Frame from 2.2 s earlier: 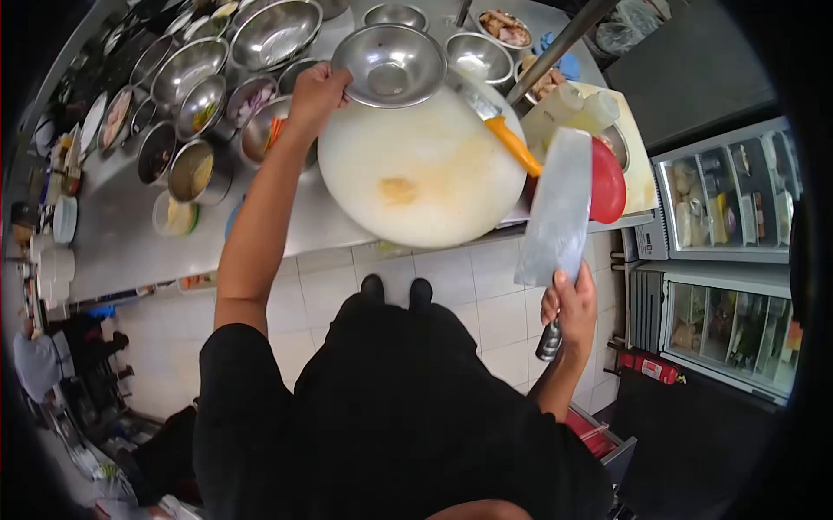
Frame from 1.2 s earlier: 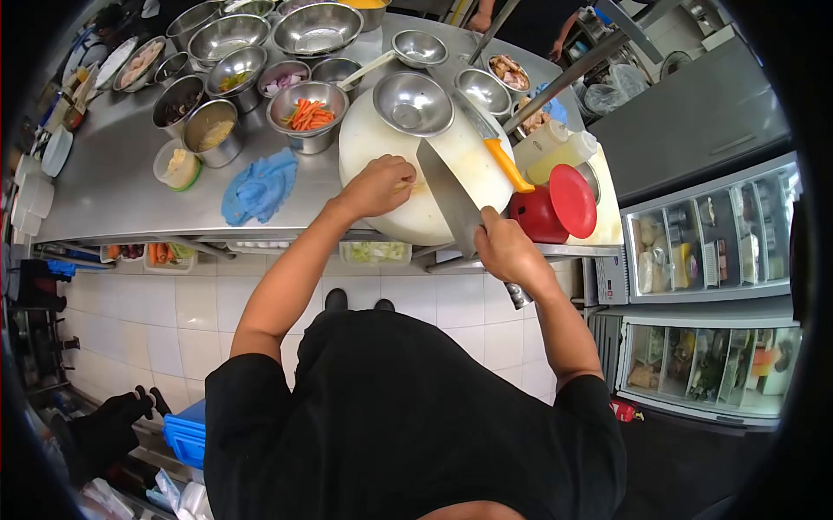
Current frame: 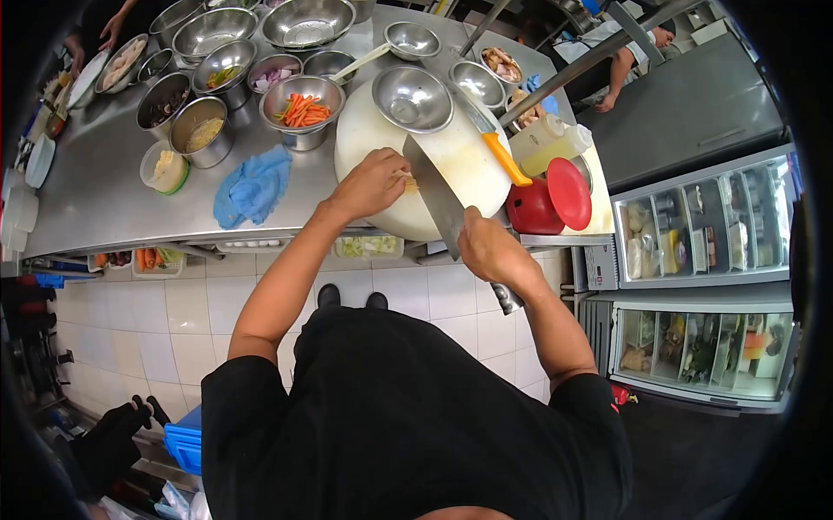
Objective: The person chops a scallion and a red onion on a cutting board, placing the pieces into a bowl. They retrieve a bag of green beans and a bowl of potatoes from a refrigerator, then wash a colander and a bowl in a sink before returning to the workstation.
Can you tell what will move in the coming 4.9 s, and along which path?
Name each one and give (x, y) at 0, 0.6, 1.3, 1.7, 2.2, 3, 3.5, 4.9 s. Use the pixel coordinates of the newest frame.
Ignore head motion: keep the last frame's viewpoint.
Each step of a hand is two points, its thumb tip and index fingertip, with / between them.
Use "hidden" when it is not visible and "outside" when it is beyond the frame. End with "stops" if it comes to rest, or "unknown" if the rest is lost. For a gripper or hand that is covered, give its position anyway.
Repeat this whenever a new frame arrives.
steel cleaver with metal handle: (440, 204) (442, 206) (429, 201) (428, 202) (429, 208) (418, 213) (449, 205) (497, 213)
left hand: (402, 181)/(404, 174) (403, 183)/(405, 179) (398, 186)/(399, 183) (393, 184)/(395, 181) (391, 186)/(392, 183) (380, 186)/(381, 184) (390, 175)/(394, 149) (425, 185)/(424, 160)
right hand: (466, 232)/(477, 232) (470, 231)/(483, 230) (458, 230)/(468, 224) (458, 230)/(469, 228) (460, 237)/(469, 233) (453, 241)/(463, 237) (479, 262)/(473, 226) (517, 251)/(514, 249)

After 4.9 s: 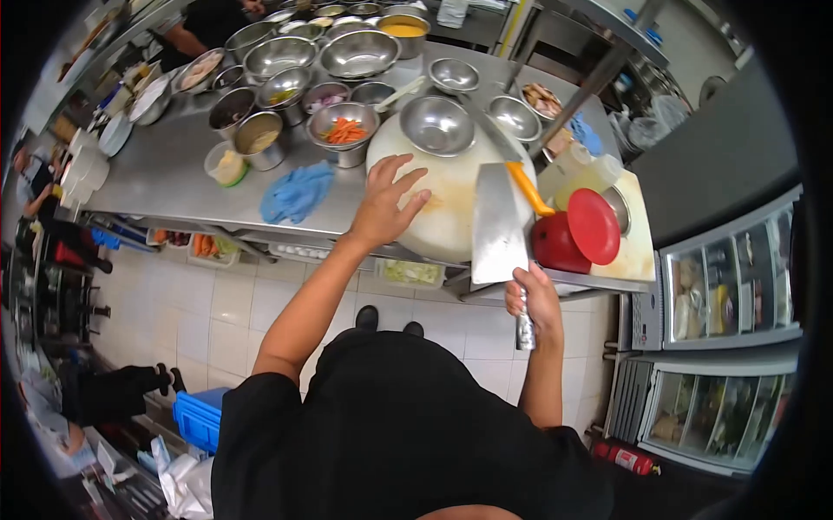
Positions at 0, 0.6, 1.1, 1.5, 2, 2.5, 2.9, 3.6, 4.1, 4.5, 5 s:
steel mixing bowl: (437, 125) (437, 126) (325, 183) (292, 354) (337, 368) (336, 296) (332, 269) (316, 301) (333, 254) (397, 136) (413, 128)
steel cleaver with metal handle: (500, 231) (517, 203) (479, 168) (473, 178) (473, 178) (473, 178) (473, 178) (473, 178) (473, 178) (476, 166) (488, 266)
handful of chopped scallion: hidden hidden hidden hidden hidden hidden hidden (320, 305) (338, 259) (395, 149) (411, 141)
left hand: (425, 196)/(426, 173) (404, 136)/(396, 143) (289, 204)/(293, 209) (289, 375)/(293, 375) (329, 385)/(330, 383) (327, 314)/(329, 316) (324, 284)/(326, 290) (302, 315)/(304, 315) (299, 268)/(300, 279) (366, 143)/(365, 157) (398, 177)/(390, 169)
right hand: (517, 272)/(515, 269) (528, 252)/(533, 229) (489, 209)/(493, 189) (348, 293)/(352, 285) (336, 232)/(328, 212) (355, 216)/(350, 202) (339, 227)/(341, 218) (312, 298)/(310, 287) (432, 236)/(432, 223) (497, 213)/(493, 194) (497, 308)/(499, 311)

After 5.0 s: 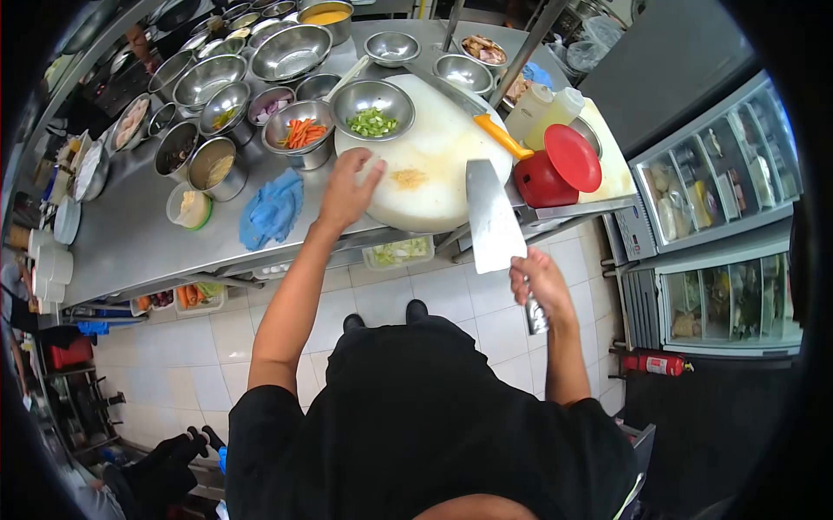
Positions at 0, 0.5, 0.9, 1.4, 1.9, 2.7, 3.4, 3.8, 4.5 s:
steel cleaver with metal handle: (495, 224) (412, 223) (406, 206) (455, 158) (469, 137) (451, 151) stops
left hand: (378, 162)/(365, 156) (430, 165)/(414, 140) (408, 132)/(423, 112) (381, 81)/(384, 62) (406, 100)/(403, 90) (373, 113)/(384, 107) (175, 179)/(188, 161) (152, 213)/(158, 200) unknown
right hand: (514, 261)/(517, 264) (423, 254)/(434, 259) (421, 244)/(423, 247) (479, 196)/(486, 198) (495, 178)/(489, 156) (423, 120)/(429, 119) unknown

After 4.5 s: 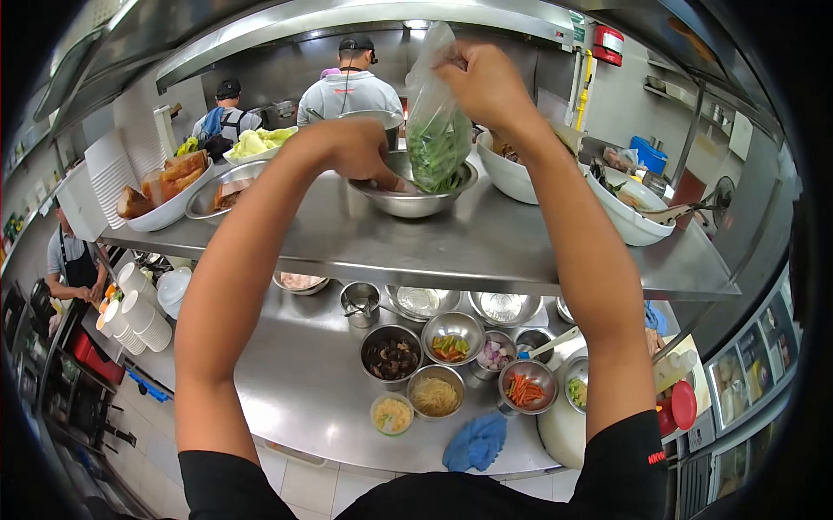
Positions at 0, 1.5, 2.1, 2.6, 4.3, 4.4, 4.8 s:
clear plastic bag of green beans: (437, 120) (509, 202) hidden hidden hidden hidden hidden
glass refrigerator door: (752, 351) (752, 351) (752, 351) (752, 351) (782, 299) (781, 303) (779, 311)
left hand: (383, 189)/(373, 172) (440, 478)/(450, 469) (652, 516)/outside (675, 519)/outside (756, 321)/(754, 308) (757, 316)/(755, 310) (757, 304)/(755, 313)
right hand: (438, 67)/(438, 62) (527, 143)/(524, 144) outside outside (704, 425)/(704, 427) (710, 407)/(711, 412) (722, 378)/(720, 379)

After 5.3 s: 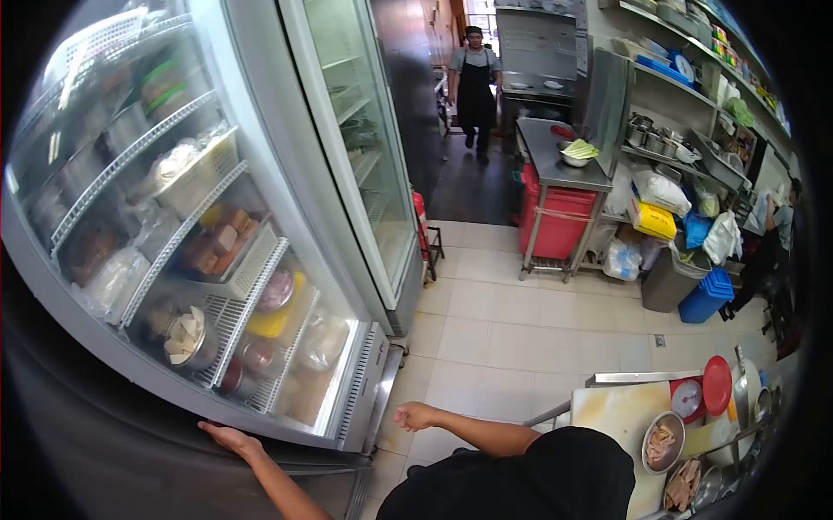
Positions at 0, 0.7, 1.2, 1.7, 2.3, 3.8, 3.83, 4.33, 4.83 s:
glass refrigerator door: (195, 247) (333, 148) (409, 93) (399, 72) (406, 73) (454, 185) (454, 188) (379, 211) (742, 265)
peeled red onion: hidden hidden hidden hidden hidden hidden hidden (484, 456) (450, 413)
left hand: (198, 424)/(208, 411) (166, 386)/(177, 381) unknown
right hand: (405, 422)/(396, 422) (423, 389)/(422, 394) (480, 313)/(475, 314) (446, 267)/(444, 270) (444, 265)/(443, 268) (519, 347)/(514, 342) (518, 347)/(513, 341) (463, 386)/(461, 400) (499, 421)/(498, 429)

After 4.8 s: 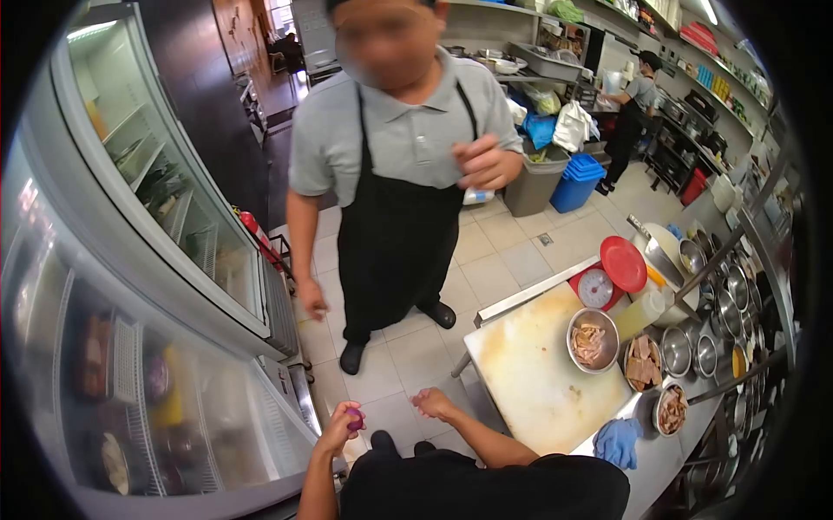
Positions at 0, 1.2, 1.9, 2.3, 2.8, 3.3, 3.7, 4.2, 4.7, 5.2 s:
steel cleaver with metal handle: (661, 259) (661, 259) (661, 259) (661, 259) (661, 259) (675, 239) (650, 216) (665, 227) (683, 273) (678, 232)
peeled red onion: (354, 419) (345, 263) (475, 197) (548, 196) (603, 196) (661, 237) (660, 245) stops
left hand: (355, 412)/(360, 405) (346, 248)/(349, 246) (478, 196)/(484, 194) (547, 192)/(556, 194) (602, 194)/(611, 194) (658, 224)/(669, 230) (661, 233)/(667, 236) (665, 233)/(667, 236) (672, 223)/(672, 229) (581, 227)/(581, 235)
right hand: (410, 399)/(414, 407) (453, 320)/(455, 320) (542, 207)/(542, 219) (591, 214)/(593, 220) (645, 227)/(652, 241) (650, 216)/(654, 227) (638, 204)/(635, 208) (651, 216)/(655, 226) (660, 267)/(668, 276) (606, 207)/(606, 211)

